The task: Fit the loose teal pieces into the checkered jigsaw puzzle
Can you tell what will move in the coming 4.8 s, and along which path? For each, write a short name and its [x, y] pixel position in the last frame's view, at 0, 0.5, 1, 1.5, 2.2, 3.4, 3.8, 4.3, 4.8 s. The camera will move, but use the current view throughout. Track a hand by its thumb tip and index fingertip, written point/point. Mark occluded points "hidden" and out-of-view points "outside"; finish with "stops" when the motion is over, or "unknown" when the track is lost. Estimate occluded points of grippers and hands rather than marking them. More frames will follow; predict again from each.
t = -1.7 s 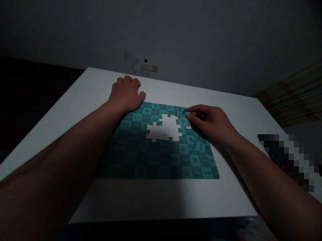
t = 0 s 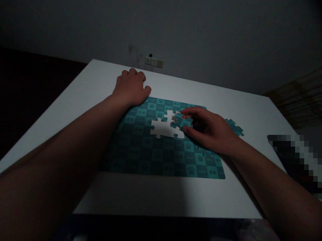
teal jigsaw piece: [182, 121] [173, 122] [175, 116] [178, 125] [177, 129] [177, 130] [180, 123] [183, 103] [169, 105]
left hand: [153, 88]/[146, 79] [150, 89]/[148, 79] [150, 88]/[148, 80] [165, 87]/[148, 77] [166, 92]/[148, 80] [148, 87]/[144, 79] [147, 87]/[144, 79] [148, 85]/[145, 79] [151, 88]/[153, 87]
right hand: [181, 130]/[175, 115] [174, 126]/[174, 118] [174, 118]/[177, 112] [177, 128]/[177, 122] [177, 128]/[176, 125] [179, 139]/[175, 125] [179, 128]/[186, 119] [184, 111]/[185, 98] [170, 110]/[171, 103]

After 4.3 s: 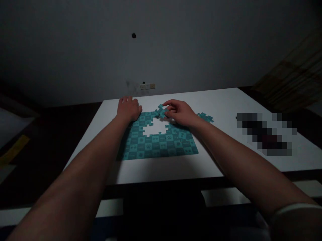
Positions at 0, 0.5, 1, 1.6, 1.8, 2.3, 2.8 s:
teal jigsaw piece: [161, 112] [153, 115] [153, 116] [152, 116] [153, 112] [162, 118] [162, 118]
left hand: [140, 106]/[137, 103] [142, 108]/[143, 107] [138, 104]/[140, 101] [139, 105]/[143, 100] [141, 107]/[145, 102] [141, 106]/[143, 103] [143, 107]/[144, 106]
right hand: [163, 116]/[162, 108] [155, 118]/[154, 114] [156, 119]/[154, 114] [156, 119]/[155, 115] [156, 114]/[154, 110] [167, 117]/[159, 114] [169, 118]/[161, 115]

